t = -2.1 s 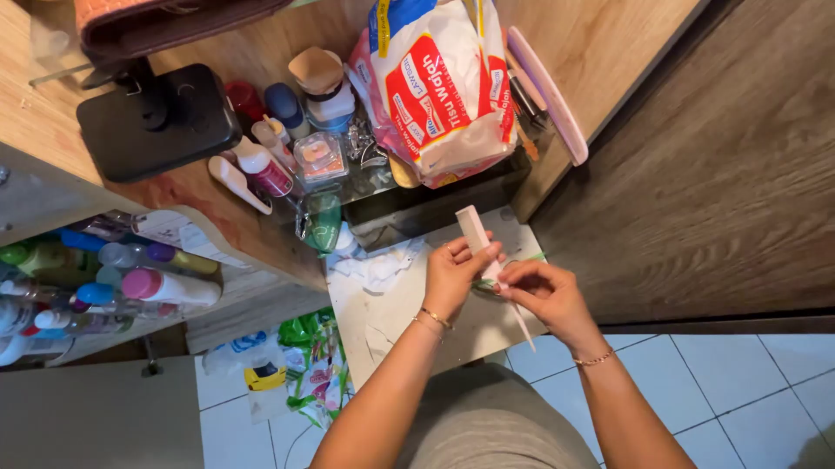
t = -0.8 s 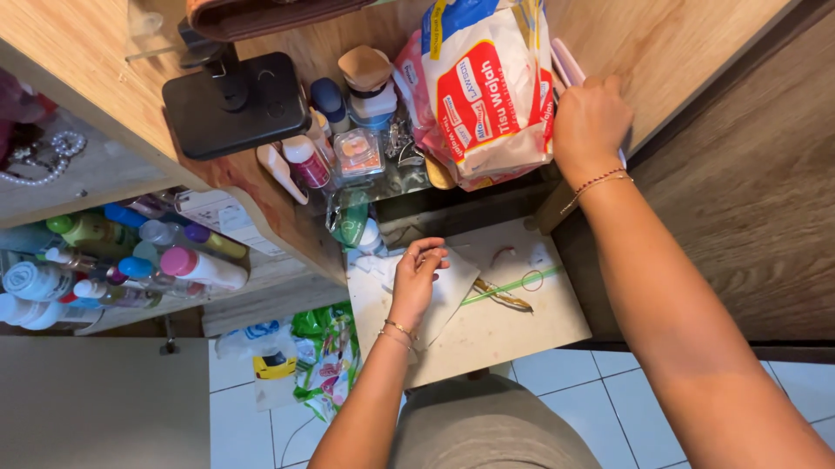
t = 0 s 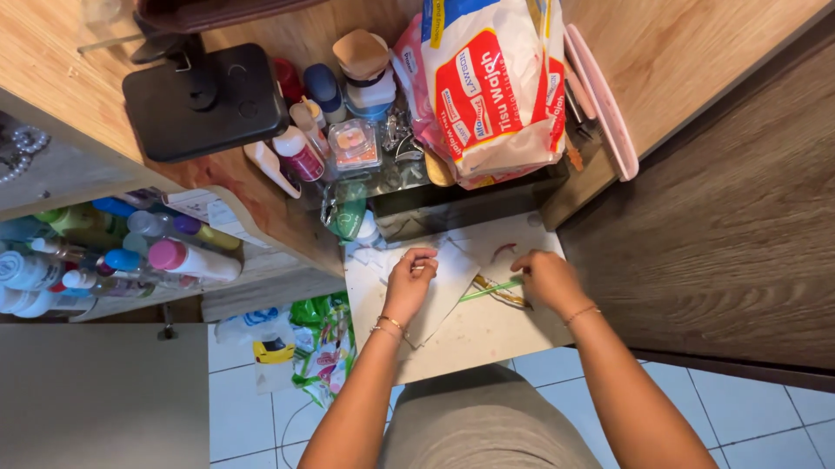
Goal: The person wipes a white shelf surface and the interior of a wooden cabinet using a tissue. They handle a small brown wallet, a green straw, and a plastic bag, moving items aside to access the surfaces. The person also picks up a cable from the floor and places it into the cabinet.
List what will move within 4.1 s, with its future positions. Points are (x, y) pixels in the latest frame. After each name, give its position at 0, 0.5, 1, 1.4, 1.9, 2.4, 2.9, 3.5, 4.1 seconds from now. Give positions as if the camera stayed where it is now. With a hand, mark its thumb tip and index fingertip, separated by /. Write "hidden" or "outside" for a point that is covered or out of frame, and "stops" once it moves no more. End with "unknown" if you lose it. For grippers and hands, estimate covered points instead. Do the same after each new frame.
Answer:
white tissue sheet: (447, 279) (447, 279) (418, 293) (372, 349) (365, 349) (313, 219) (244, 230) (736, 119) outside
left hand: (434, 263)/(434, 255) (412, 303)/(405, 284) (418, 298)/(413, 283) (422, 321)/(421, 312) (410, 299)/(406, 293) (403, 281)/(400, 272) (401, 284)/(400, 274) (410, 263)/(410, 246) (557, 206)/(552, 128)
right hand: (522, 277)/(514, 270) (525, 278)/(518, 275) (473, 283)/(470, 253) (436, 316)/(430, 306) (460, 295)/(459, 290) (445, 226)/(427, 208) (403, 237)/(374, 211) (760, 184)/(731, 103) outside

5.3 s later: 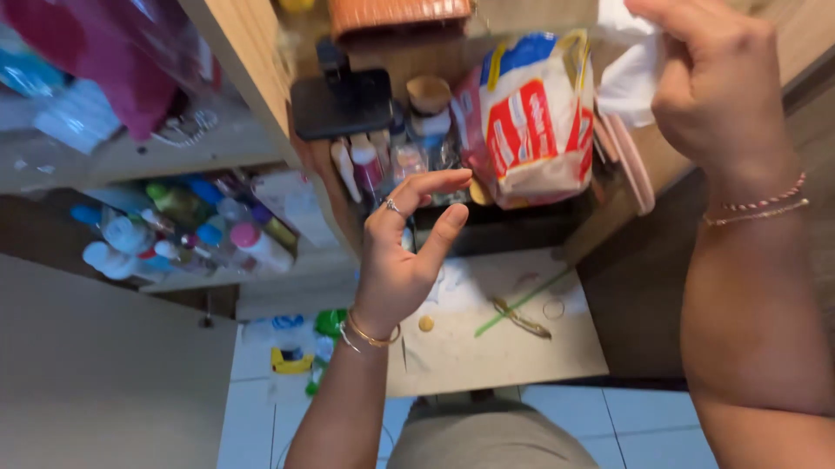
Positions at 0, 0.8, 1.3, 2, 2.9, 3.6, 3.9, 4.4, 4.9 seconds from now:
white tissue sheet: (629, 68) (473, 347) (430, 350) (485, 332) (458, 326) (458, 327) (475, 310) (472, 328) (513, 310)
crumpled used tissue wad: (391, 308) (391, 308) (391, 308) (378, 307) (408, 330) (405, 325) (403, 321) (400, 316) (407, 316)
small red and white packet: (526, 280) (526, 280) (526, 280) (526, 280) (526, 280) (526, 280) (526, 280) (526, 280) (514, 292)
small round yellow pad: (427, 323) (427, 323) (436, 317) (448, 309) (410, 322) (408, 326) hidden hidden hidden
left hand: (464, 211)/(462, 178) (392, 364)/(397, 361) (416, 372)/(403, 350) (419, 331)/(414, 320) (414, 304)/(419, 306) (427, 303)/(433, 303) (423, 311)/(428, 311) (408, 300)/(427, 314) (424, 311)/(429, 310)
right hand: (695, 48)/(645, 14) (465, 343)/(465, 336) (422, 358)/(422, 344) (466, 318)/(473, 307) (445, 319)/(444, 314) (442, 325)/(448, 322) (461, 306)/(457, 305) (460, 314)/(464, 314) (500, 303)/(498, 303)

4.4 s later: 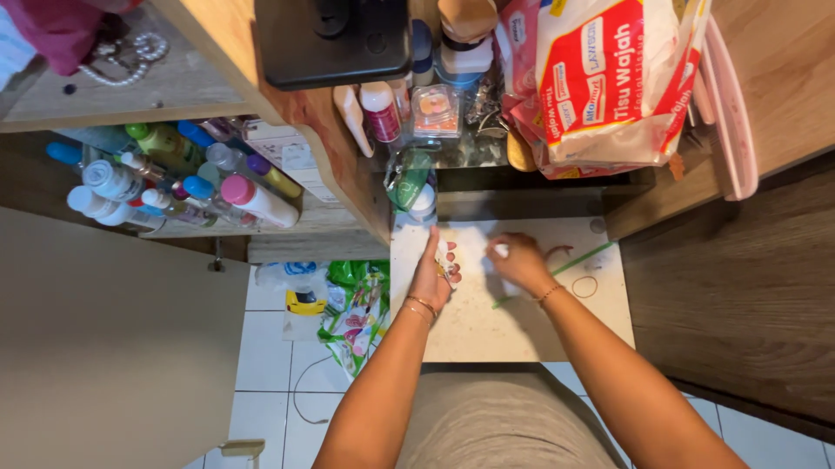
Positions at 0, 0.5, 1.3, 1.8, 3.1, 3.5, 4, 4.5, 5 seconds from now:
white tissue sheet: (502, 263) (553, 246) (550, 248) (578, 232) hidden hidden (731, 37) outside outside
crumpled used tissue wad: (444, 258) (446, 257) (444, 251) (430, 241) (462, 249) (451, 265) (427, 267) (430, 248) (476, 231)
small red and white packet: (560, 250) (553, 247) (547, 243) (526, 216) (441, 140) (462, 162) outside outside hidden
left hand: (433, 229)/(452, 246) (449, 242)/(454, 241) (461, 234)/(450, 252) (441, 223)/(438, 243) (469, 230)/(463, 244) (450, 236)/(447, 254) (422, 218)/(423, 236) (418, 185)/(430, 201) (449, 165)/(463, 185)
right hand: (490, 248)/(494, 247) (537, 238)/(534, 237) (540, 238)/(550, 241) (542, 226)/(539, 219) (504, 201)/(493, 178) (490, 180)/(476, 156) outside outside outside

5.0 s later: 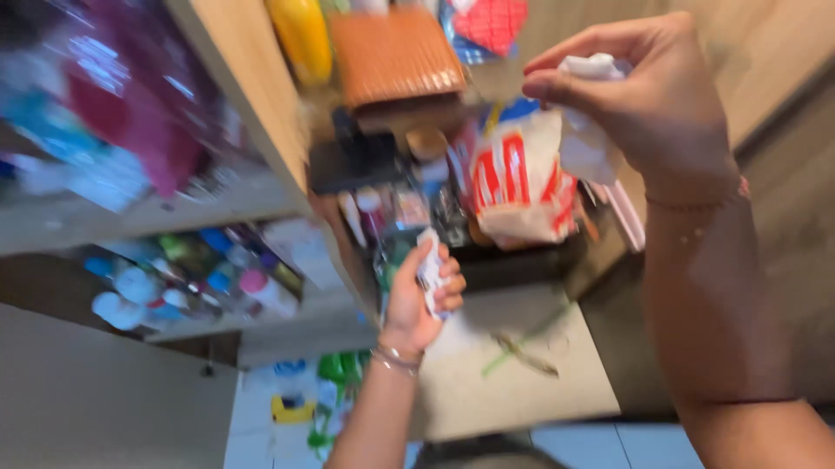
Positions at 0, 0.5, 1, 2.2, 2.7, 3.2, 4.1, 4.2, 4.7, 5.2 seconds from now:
white tissue sheet: (590, 111) (583, 339) (553, 353) (588, 337) (527, 366) (555, 319) (562, 341) (590, 346) (591, 358) (604, 329)
crumpled used tissue wad: (431, 271) (499, 292) (494, 337) (496, 326) (489, 332) (473, 346) (455, 336) (449, 334) (451, 335) (452, 342)
green straw: (499, 327) (499, 327) (499, 327) (551, 293) (540, 297) (534, 297) (485, 339) (483, 337) (488, 334) (491, 339)
yellow-gold wrapper: (526, 356) (526, 356) (550, 322) (521, 335) (513, 338) (498, 341) (479, 344) (477, 340) (482, 339) (485, 342)
left hand: (423, 245)/(436, 258) (519, 294)/(506, 304) (489, 303)/(508, 330) (511, 329)/(518, 327) (505, 329)/(508, 337) (493, 342)/(496, 338) (467, 329)/(463, 341) (464, 326)/(461, 340) (470, 331)/(467, 339) (472, 335)/(469, 344)
right hand: (534, 84)/(536, 73) (552, 319)/(557, 316) (549, 357)/(550, 348) (579, 336)/(580, 334) (511, 340)/(512, 340) (551, 318)/(542, 305) (548, 335)/(563, 332) (584, 346)/(594, 337) (589, 367)/(587, 335) (609, 326)/(607, 322)

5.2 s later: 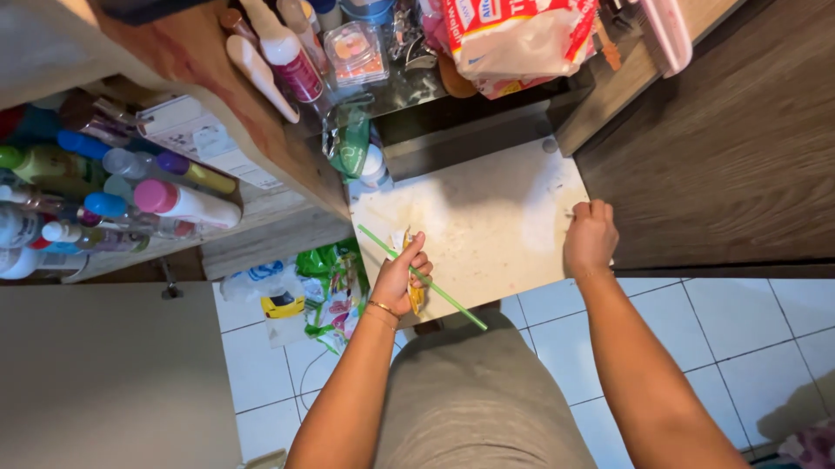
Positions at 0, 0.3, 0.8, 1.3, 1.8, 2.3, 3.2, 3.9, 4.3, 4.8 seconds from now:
white tissue sheet: (570, 219) (523, 231) (549, 186) (490, 184) (447, 157) (403, 274) (390, 146) (426, 195) (421, 281) (502, 284)
crumpled used tissue wad: (398, 242) (393, 242) (356, 255) (330, 267) (324, 278) hidden hidden hidden hidden hidden
green straw: (423, 278) (418, 279) (396, 292) (379, 307) (382, 312) (383, 313) (386, 324) (373, 316) (389, 321) (373, 313)
yellow-gold wrapper: (415, 280) (406, 277) (381, 295) (370, 304) (368, 310) (370, 307) (373, 318) stops
left hand: (421, 234)/(418, 244) (411, 233)/(408, 244) (371, 248)/(374, 261) (343, 259)/(351, 270) (333, 268)/(344, 279) (335, 265)/(345, 275) (337, 278)/(348, 284) (344, 277)/(353, 283) (350, 270)/(359, 277) (352, 268)/(360, 275)
right hand: (576, 215)/(575, 211) (522, 241)/(518, 222) (544, 187)/(550, 176) (495, 183)/(488, 171) (440, 158)/(452, 165) (414, 273)/(398, 265) (400, 153)/(382, 140) (431, 207)/(415, 195) (428, 293)/(411, 285) (527, 269)/(515, 241)

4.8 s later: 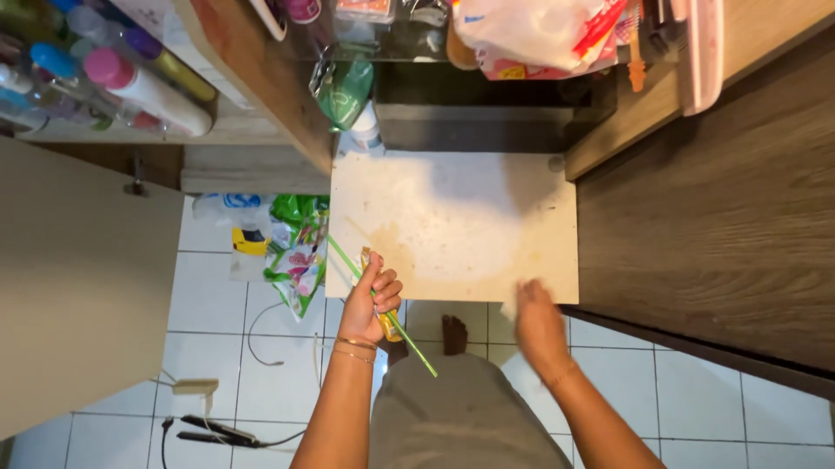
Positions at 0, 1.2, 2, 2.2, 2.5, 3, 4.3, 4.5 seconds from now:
white tissue sheet: (511, 307) (468, 243) (488, 257) (516, 223) (515, 247) stops
green straw: (381, 306) (393, 287) (399, 280) (398, 283) (400, 289) (391, 296) (414, 78) (412, 79)
yellow-gold wrapper: (385, 310) (395, 291) (400, 285) (400, 288) (401, 295) (388, 298) (421, 127) (415, 133)
left hand: (371, 254)/(377, 264) (384, 235)/(391, 245) (390, 227)/(395, 238) (393, 230)/(398, 242) (394, 236)/(400, 245) (382, 228)/(388, 242) outside outside
right hand: (543, 302)/(539, 270) (465, 253)/(461, 248) (507, 262)/(493, 244) (523, 224)/(523, 206) (565, 197)/(573, 186) (563, 207)/(562, 205) outside outside

